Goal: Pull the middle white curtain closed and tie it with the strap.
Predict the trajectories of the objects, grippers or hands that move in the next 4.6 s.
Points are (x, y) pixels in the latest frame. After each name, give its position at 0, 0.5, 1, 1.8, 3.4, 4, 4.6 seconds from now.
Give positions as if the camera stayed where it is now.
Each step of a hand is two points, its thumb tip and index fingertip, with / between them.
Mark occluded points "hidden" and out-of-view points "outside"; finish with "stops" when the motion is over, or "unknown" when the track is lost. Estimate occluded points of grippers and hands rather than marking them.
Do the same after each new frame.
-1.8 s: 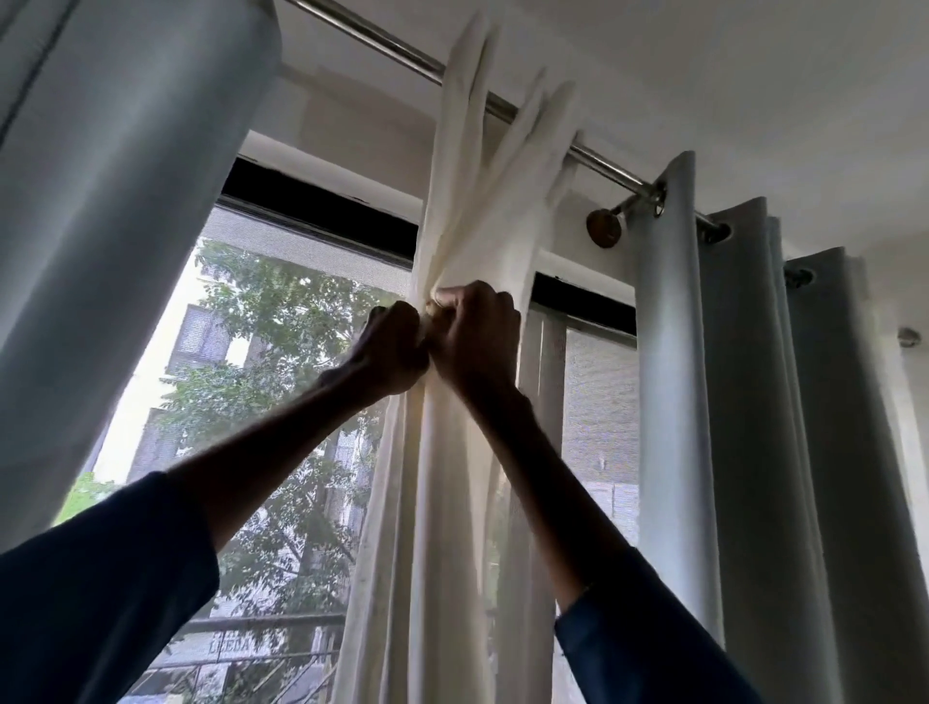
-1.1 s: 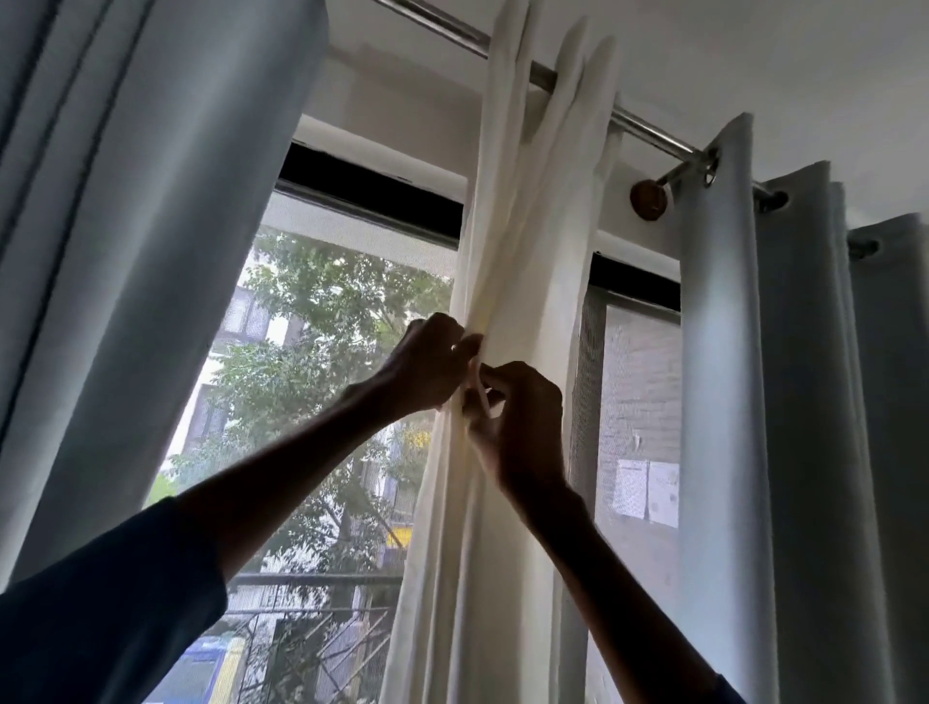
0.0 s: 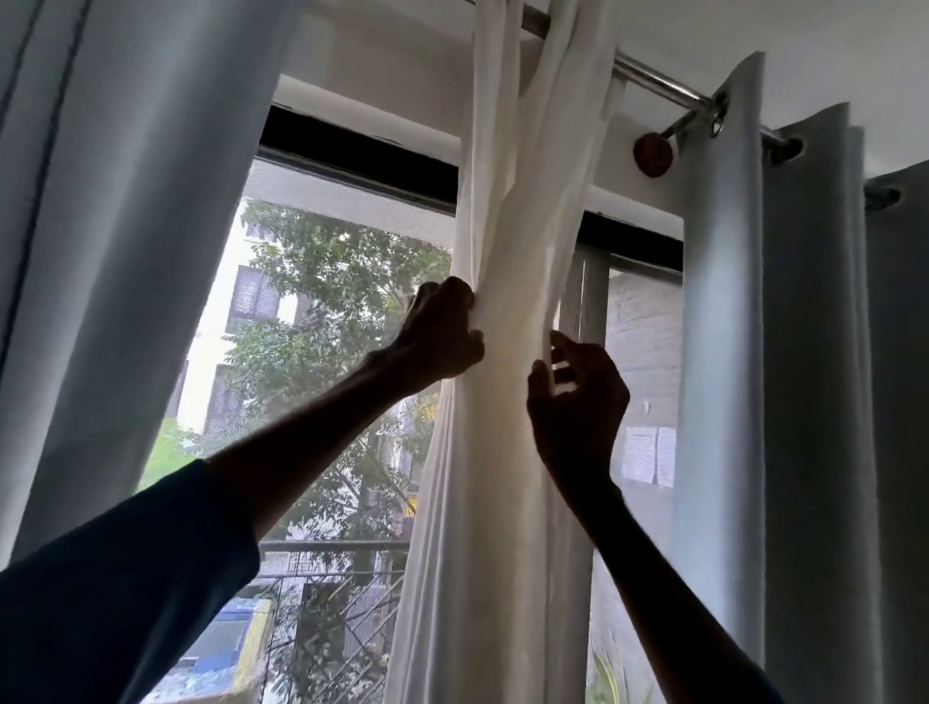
white sheer curtain: (493, 464) (480, 489) (503, 469) (505, 469) outside outside outside
left hand: (479, 326)/(462, 303) (523, 329)/(483, 356) (515, 344)/(485, 346) (483, 390)/(466, 369) outside outside outside
right hand: (543, 364)/(556, 335) (477, 411)/(462, 410) (532, 361)/(520, 360) (516, 393)/(526, 387) outside outside outside

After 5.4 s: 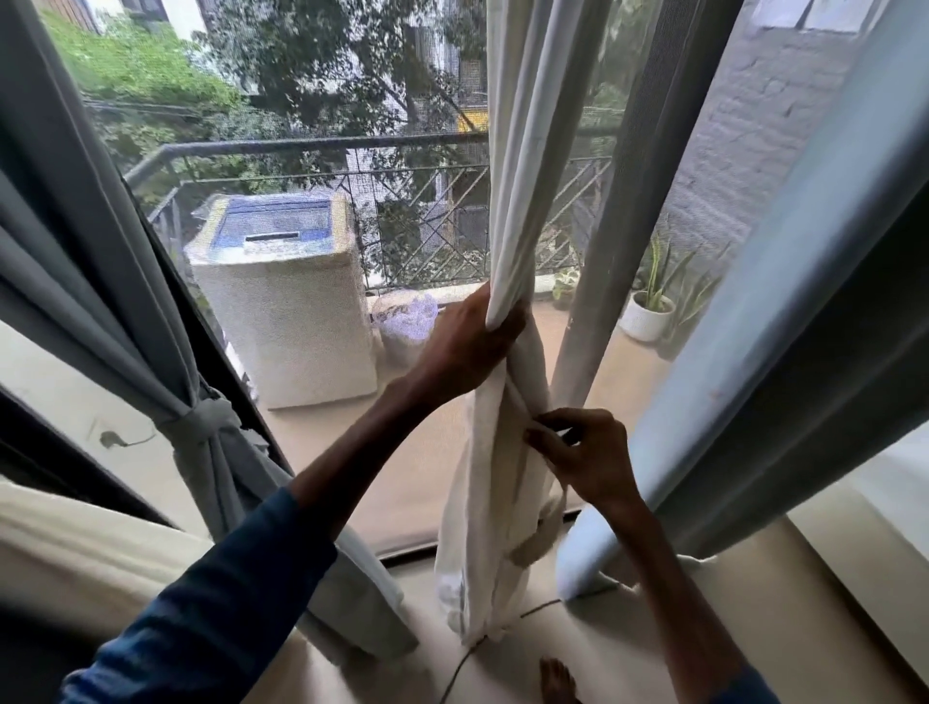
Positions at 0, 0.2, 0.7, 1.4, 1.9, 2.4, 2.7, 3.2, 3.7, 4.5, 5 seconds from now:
white sheer curtain: (520, 232) (520, 228) (543, 227) (503, 231) (511, 232) (491, 236) (475, 234) (494, 240) (508, 244) (522, 234) (511, 238)
white fabric strap: (552, 486) (582, 455) (568, 399) (408, 442) (462, 437) (452, 434) (500, 396) (506, 406) (476, 415) (476, 400) (490, 415)
left hand: (524, 303)/(508, 317) (524, 303)/(507, 315) (535, 363)/(511, 377) (474, 356)/(478, 356) (498, 358)/(473, 373) (477, 347)/(455, 363) (477, 347)/(475, 360) (493, 389)/(488, 399) (485, 423)/(489, 393) (468, 405)/(447, 415) (478, 420)/(484, 430)
right hand: (525, 432)/(531, 424) (548, 426)/(557, 438) (556, 379)/(557, 375) (496, 384)/(487, 405) (443, 422)/(461, 415) (446, 423)/(454, 429) (512, 395)/(503, 398) (525, 399)/(525, 393) (470, 412)/(465, 404) (498, 401)/(490, 398) (496, 413)/(479, 406)

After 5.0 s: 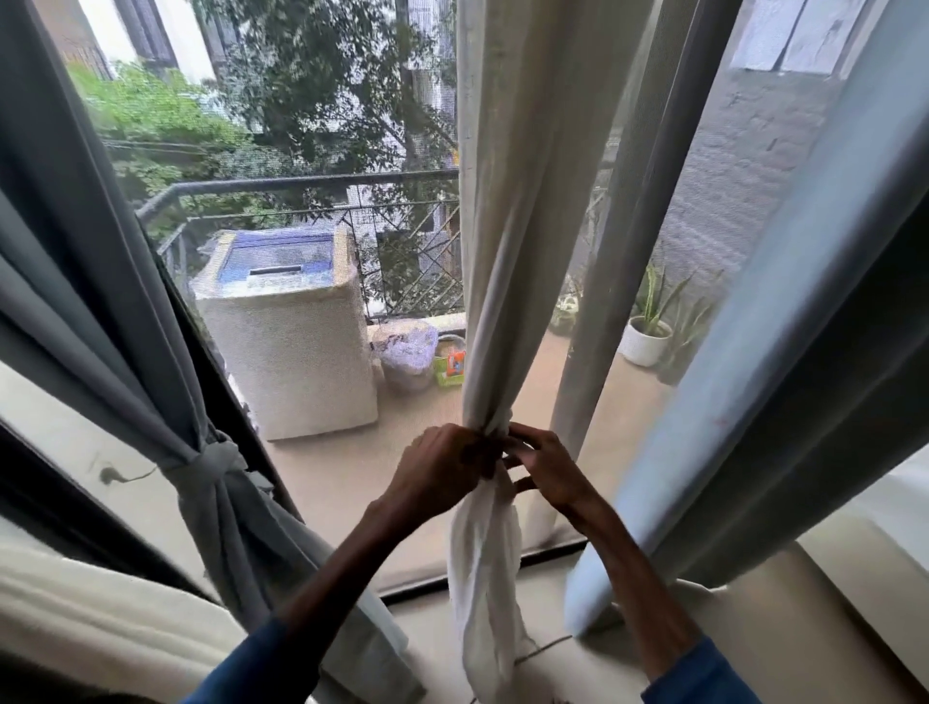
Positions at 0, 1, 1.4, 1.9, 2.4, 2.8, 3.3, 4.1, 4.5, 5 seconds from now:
white sheer curtain: (511, 276) (481, 269) (497, 269) (496, 270) (497, 266) (499, 258) (494, 257) (491, 267) (512, 271) (544, 282)
white fabric strap: (495, 450) (510, 455) (517, 446) (501, 435) (509, 419) (494, 408) (477, 423) (467, 430) (481, 439) (507, 447)
left hand: (483, 455)/(488, 464) (466, 436)/(472, 442) (473, 446)/(486, 443) (475, 449)/(489, 438) (474, 442)/(488, 436) (462, 437)/(475, 434) (459, 432)/(467, 437) (453, 436)/(463, 447) (474, 439)/(483, 451) (495, 446)/(484, 457)
right hand: (500, 446)/(483, 439) (548, 445)/(536, 454) (541, 425)/(537, 428) (526, 409)/(523, 407) (538, 411)/(535, 401) (519, 412)/(526, 397) (491, 434)/(475, 412) (497, 444)/(479, 429) (506, 474)/(480, 461) (509, 484)/(515, 470)

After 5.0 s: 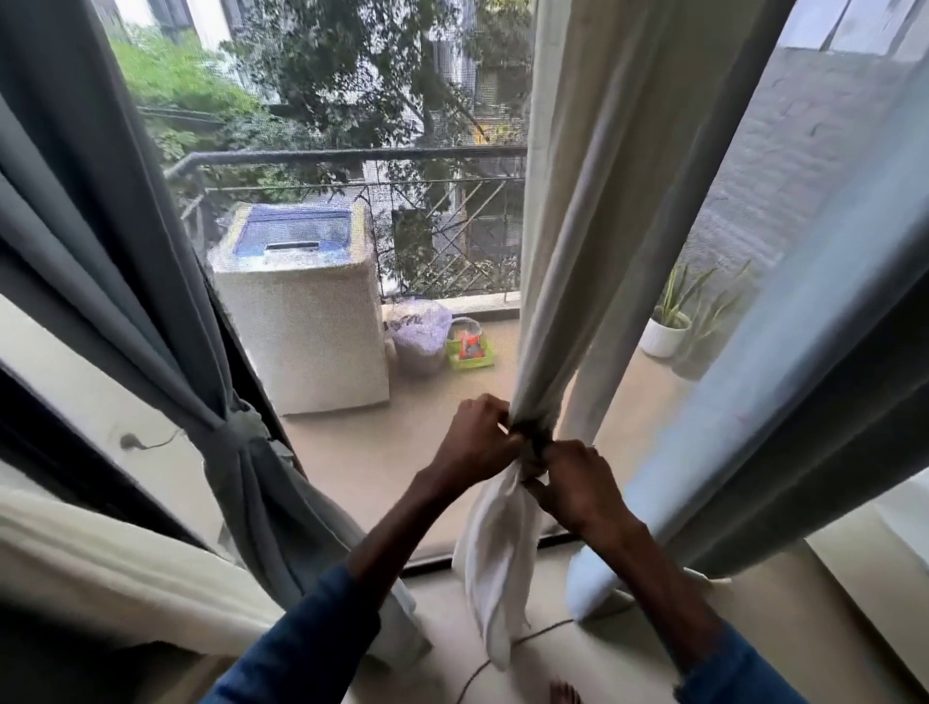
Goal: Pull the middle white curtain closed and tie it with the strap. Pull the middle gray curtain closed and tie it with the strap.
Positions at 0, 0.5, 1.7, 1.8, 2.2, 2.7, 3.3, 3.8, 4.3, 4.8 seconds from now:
white sheer curtain: (573, 269) (571, 265) (537, 260) hidden hidden hidden hidden hidden hidden hidden
white fabric strap: (531, 438) (537, 425) (535, 432) (558, 438) (560, 416) hidden hidden hidden hidden hidden
gray eyelet curtain: (813, 348) (813, 348) (813, 348) (813, 348) (813, 348) (813, 348) hidden outside outside outside
left hand: (516, 435)/(505, 445) (520, 432)/(500, 439) (510, 430)/(466, 449) (536, 451)/(504, 458) (746, 368)/(736, 369) outside unknown
right hand: (528, 474)/(534, 460) (546, 447)/(543, 428) (571, 435)/(557, 473) (612, 433)/(585, 460) (872, 333)/(820, 350) outside unknown

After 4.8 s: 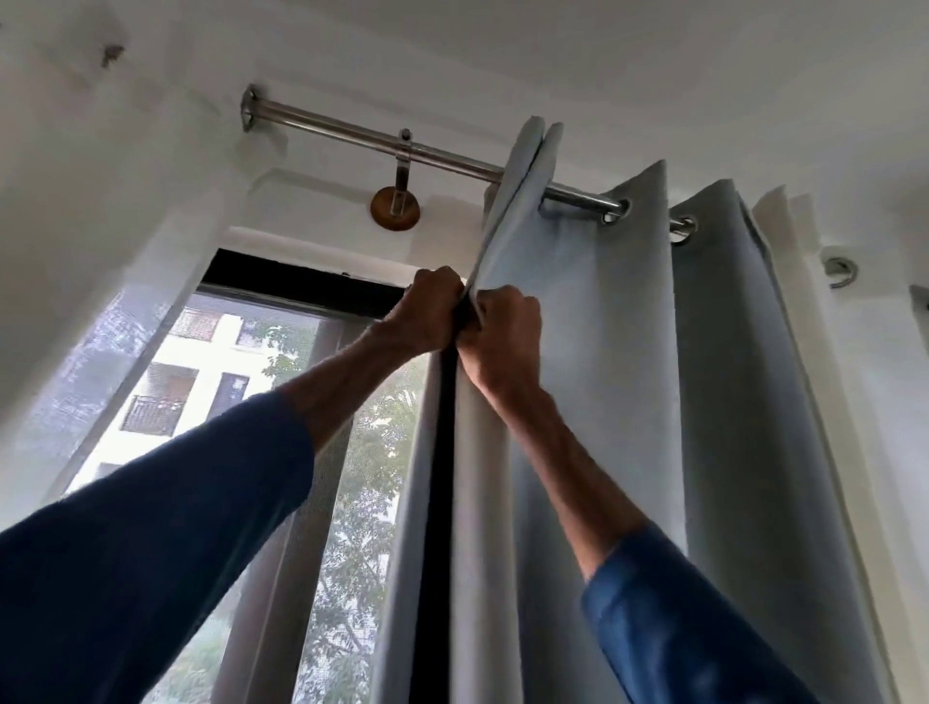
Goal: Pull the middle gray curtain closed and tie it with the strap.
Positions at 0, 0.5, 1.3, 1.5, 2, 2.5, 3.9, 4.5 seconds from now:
gray eyelet curtain: (610, 479) (621, 501) (636, 546) (635, 531) (627, 507) (538, 494) (623, 543) (597, 509)
left hand: (465, 312)/(440, 313) (519, 366)/(504, 360) (522, 446)/(510, 470) (540, 418)/(514, 437) (504, 342)/(499, 335) (453, 307)/(448, 296) (561, 332)/(523, 363) (519, 350)/(503, 354)
right hand: (481, 332)/(486, 338) (535, 371)/(557, 399) (528, 476)/(518, 464) (525, 473)/(518, 501) (615, 329)/(662, 332) (481, 295)/(492, 300) (522, 402)/(534, 431) (669, 383)/(678, 384)

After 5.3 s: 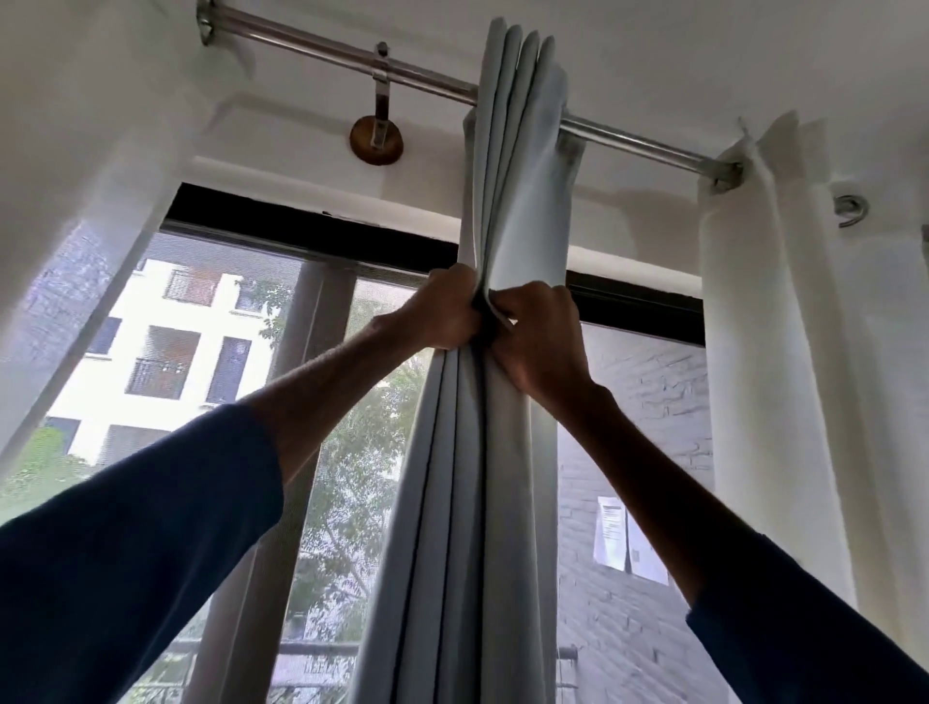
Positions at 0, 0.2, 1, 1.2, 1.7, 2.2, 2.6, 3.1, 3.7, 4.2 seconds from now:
gray eyelet curtain: (479, 464) (498, 476) (499, 495) (498, 514) (476, 509) (479, 527) (487, 551) (508, 619) outside outside
left hand: (473, 313)/(459, 308) (481, 336)/(470, 328) (498, 360)/(470, 334) (494, 383)/(468, 345) (521, 357)/(490, 411) (498, 397)/(459, 370) (492, 405)/(461, 387) (502, 555)/(492, 528) (479, 686)/outside outside
right hand: (506, 329)/(520, 332) (499, 358)/(494, 363) (533, 403)/(552, 415) (546, 414)/(549, 393) (473, 464)/(464, 449) (518, 428)/(492, 428) (518, 446)/(521, 455) (522, 565)/(541, 534) outside/(499, 662) outside

